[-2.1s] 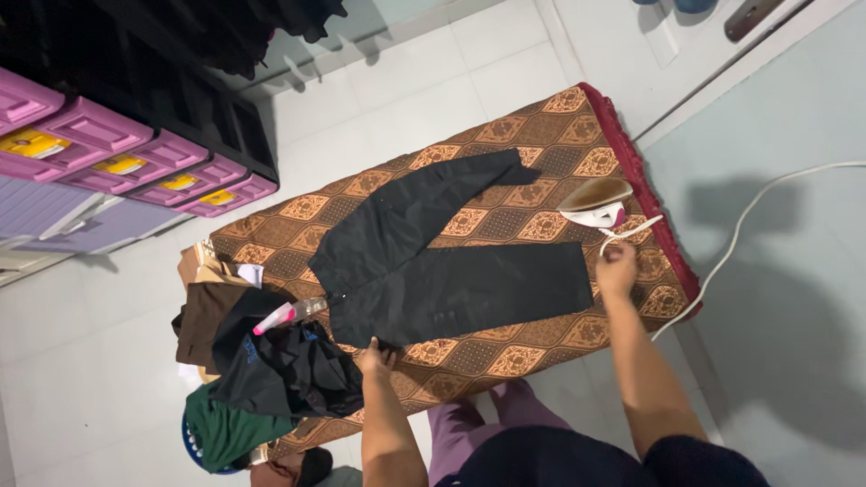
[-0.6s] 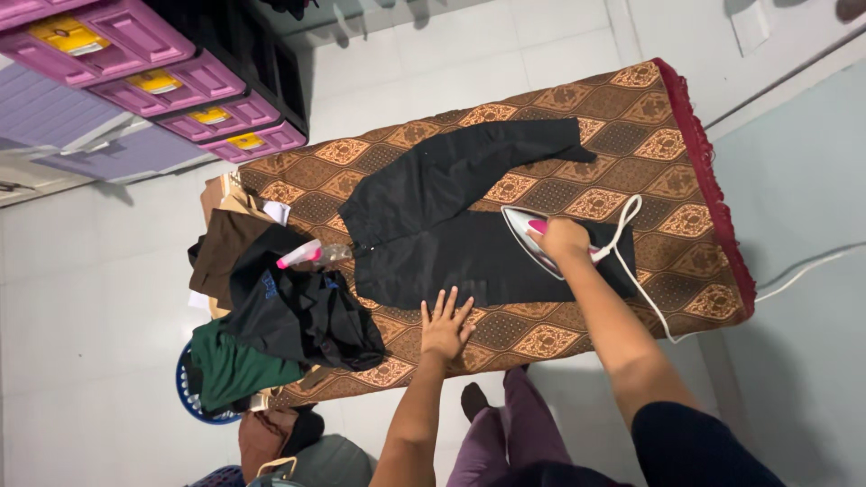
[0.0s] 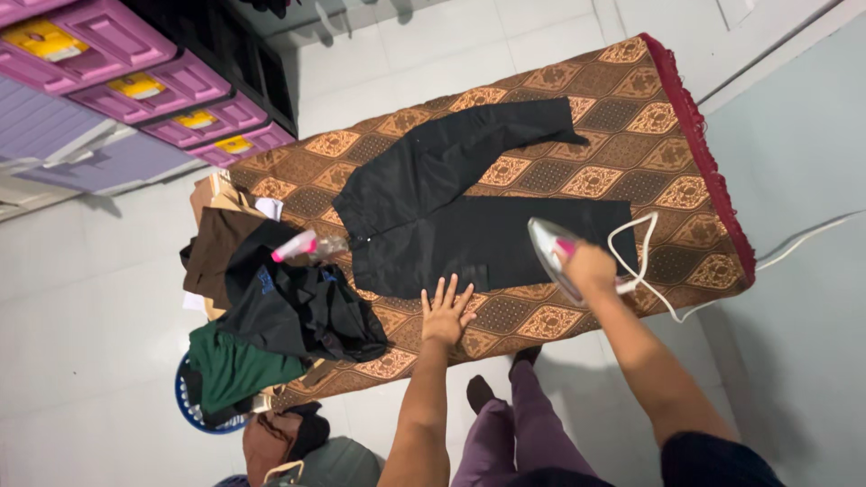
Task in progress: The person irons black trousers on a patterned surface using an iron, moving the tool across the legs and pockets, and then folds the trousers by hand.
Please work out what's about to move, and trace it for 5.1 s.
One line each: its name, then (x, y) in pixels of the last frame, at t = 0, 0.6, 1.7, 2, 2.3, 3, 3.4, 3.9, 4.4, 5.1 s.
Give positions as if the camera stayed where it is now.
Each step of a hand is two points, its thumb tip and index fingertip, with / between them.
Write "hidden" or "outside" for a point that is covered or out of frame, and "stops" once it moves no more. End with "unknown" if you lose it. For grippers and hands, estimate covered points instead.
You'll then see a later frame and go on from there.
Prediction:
white and pink iron: (566, 257) (607, 231) (621, 218) (603, 268) (515, 269) (498, 251) (473, 254) (411, 236) (456, 280) (410, 281)
left hand: (477, 314)/(471, 284) (476, 312)/(472, 283) (479, 313)/(476, 287) (477, 314)/(457, 282) (464, 322)/(440, 287) (455, 322)/(435, 289) (450, 321)/(431, 290) (443, 317)/(423, 289) (382, 297)/(375, 282) (359, 276)/(355, 276)
right hand: (555, 249)/(578, 252) (598, 226)/(624, 222) (610, 207)/(635, 207) (593, 253)/(618, 246) (507, 278)/(527, 268) (479, 255)/(501, 246) (457, 259)/(480, 251) (390, 244)/(406, 231) (441, 292)/(458, 278) (394, 288)/(412, 279)

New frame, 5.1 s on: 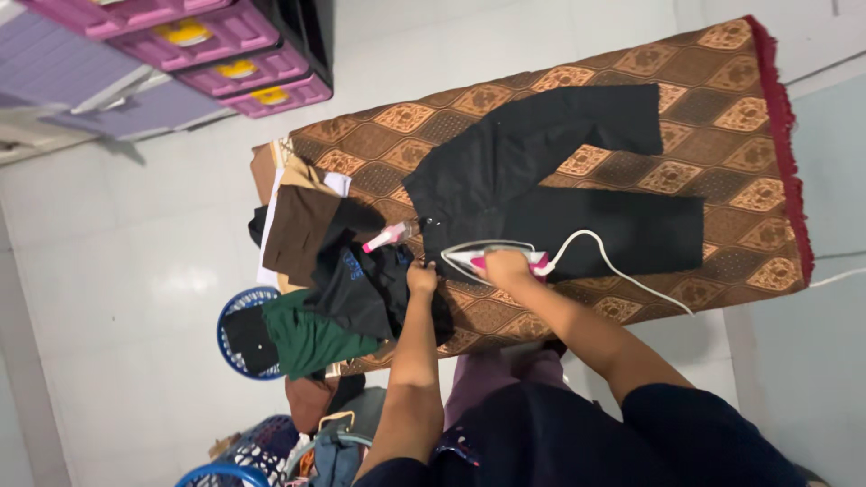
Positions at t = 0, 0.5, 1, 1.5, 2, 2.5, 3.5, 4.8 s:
white and pink iron: (487, 261) (634, 256) (608, 250) (722, 220) (721, 233) (790, 141) (774, 175) (774, 175)
black trousers: (517, 192) (518, 194) (522, 191) (522, 191) (522, 191) (522, 191) (523, 192) (530, 235)
left hand: (435, 253)/(429, 253) (436, 263)/(423, 260) (550, 293)/(544, 265) (557, 291)/(546, 267) (564, 284)/(541, 268) (559, 287)/(550, 268) (464, 267)/(467, 277) (471, 301)/(459, 311)
right hand: (474, 268)/(490, 260) (637, 250)/(649, 263) (592, 249)/(607, 254) (703, 214)/(723, 221) (701, 227)/(721, 234) (766, 152)/(780, 163) (696, 239)/(721, 242) (690, 254)/(704, 248)

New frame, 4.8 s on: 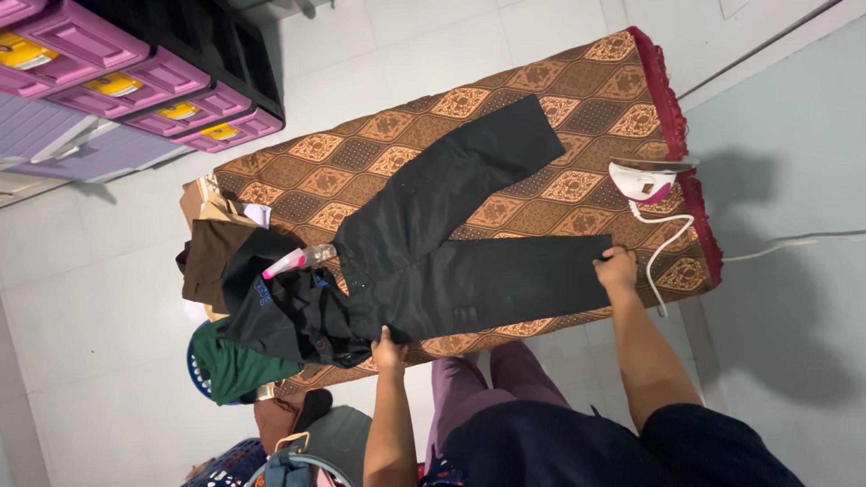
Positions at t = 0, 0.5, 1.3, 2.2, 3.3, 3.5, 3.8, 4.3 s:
white and pink iron: (645, 180) (645, 180) (645, 180) (645, 180) (644, 164) (600, 148) (494, 229) (474, 191)
black trousers: (438, 249) (438, 251) (443, 247) (448, 274) (461, 271) stops
left hand: (383, 318)/(379, 328) (368, 316)/(370, 319) (370, 294)/(370, 297) (367, 296)/(371, 321) (368, 293)/(336, 290) (411, 274)/(391, 259) (460, 256)/(432, 231) (460, 257)/(433, 232)
right hand: (591, 258)/(603, 251) (574, 237)/(585, 229) (602, 255)/(615, 261) (529, 177)/(539, 184) (634, 170)/(660, 154) (587, 156)/(607, 144) (479, 231)/(506, 228) (459, 186)/(480, 184)

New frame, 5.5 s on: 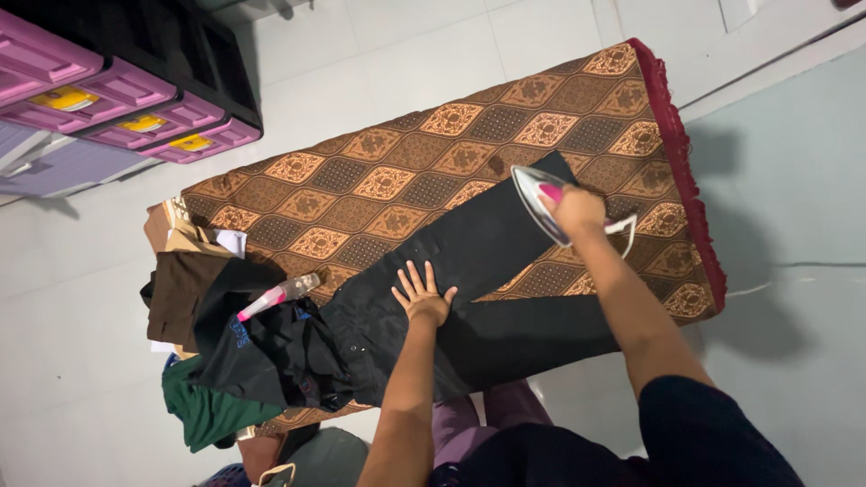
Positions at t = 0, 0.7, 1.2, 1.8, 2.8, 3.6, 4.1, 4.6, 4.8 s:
white and pink iron: (548, 202) (560, 217) (532, 266) (399, 266) (426, 296) (391, 312) (420, 291) (439, 234) (454, 231)
left hand: (456, 288)/(426, 262) (455, 288)/(425, 262) (397, 315)/(381, 294) (385, 335)/(340, 313) (374, 344)/(343, 326) (370, 365)/(359, 350) (366, 336)/(344, 316) (375, 328)/(340, 306) (364, 323)/(342, 304)
right hand: (539, 196)/(565, 200) (551, 208)/(574, 214) (516, 264)/(544, 257) (386, 282)/(402, 264) (416, 311)/(435, 290) (383, 333)/(397, 313) (409, 302)/(428, 287) (423, 240)/(449, 229) (438, 238)/(461, 225)

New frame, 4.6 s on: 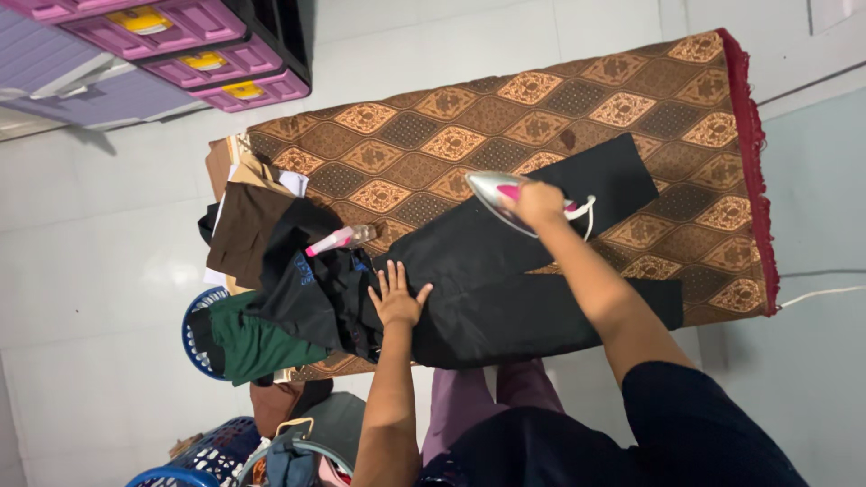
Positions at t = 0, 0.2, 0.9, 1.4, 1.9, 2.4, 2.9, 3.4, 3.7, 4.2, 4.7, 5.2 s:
white and pink iron: (510, 199) (526, 197) (466, 245) (506, 271) (559, 246) (615, 189) (673, 228) (747, 192) (739, 232) (734, 240) stops
black trousers: (503, 273) (503, 273) (503, 273) (503, 273) (503, 273) (503, 273) (503, 273) (504, 271) (505, 271) (523, 274) (552, 249) (561, 350)
left hand: (432, 286)/(397, 260) (419, 281)/(398, 259) (408, 287)/(398, 258) (408, 287)/(399, 259) (412, 271)/(406, 249) (413, 267)/(399, 243) (415, 277)/(389, 258) (425, 307)/(394, 312) (438, 327)/(401, 333) (440, 325)/(452, 300) (535, 316)/(557, 292) (556, 455)/(547, 433)
right hand: (496, 202)/(521, 195) (512, 201)/(534, 192) (457, 267)/(468, 254) (503, 296)/(512, 278) (550, 246)/(570, 240) (609, 179)/(634, 188) (671, 216)/(691, 225) (746, 193)/(756, 206) (734, 233)/(745, 235) (679, 281)/(701, 272) (615, 318)/(617, 293) (766, 290)/(779, 277)

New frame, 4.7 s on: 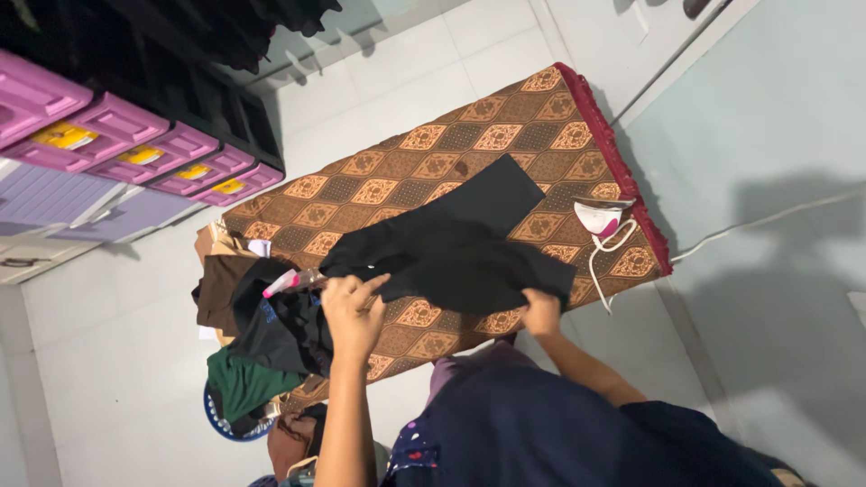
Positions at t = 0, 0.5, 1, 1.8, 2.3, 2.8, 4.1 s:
white and pink iron: (601, 215) (601, 215) (601, 215) (601, 215) (601, 215) (602, 207) (453, 224)
black trousers: (447, 254) (451, 335) (402, 295) (406, 276) (409, 278) (413, 276) (414, 268)
left hand: (380, 299)/(387, 277) (350, 384)/(346, 370) (302, 297)/(294, 300) (333, 268)/(324, 273) (322, 263)/(318, 260) (334, 273)/(320, 279) (445, 315)/(438, 288)
right hand: (521, 304)/(518, 282) (612, 251)/(615, 237) (530, 188)/(524, 180) (503, 203)/(525, 197) (541, 229)/(559, 223) (597, 204)/(619, 197) (444, 218)/(463, 220)

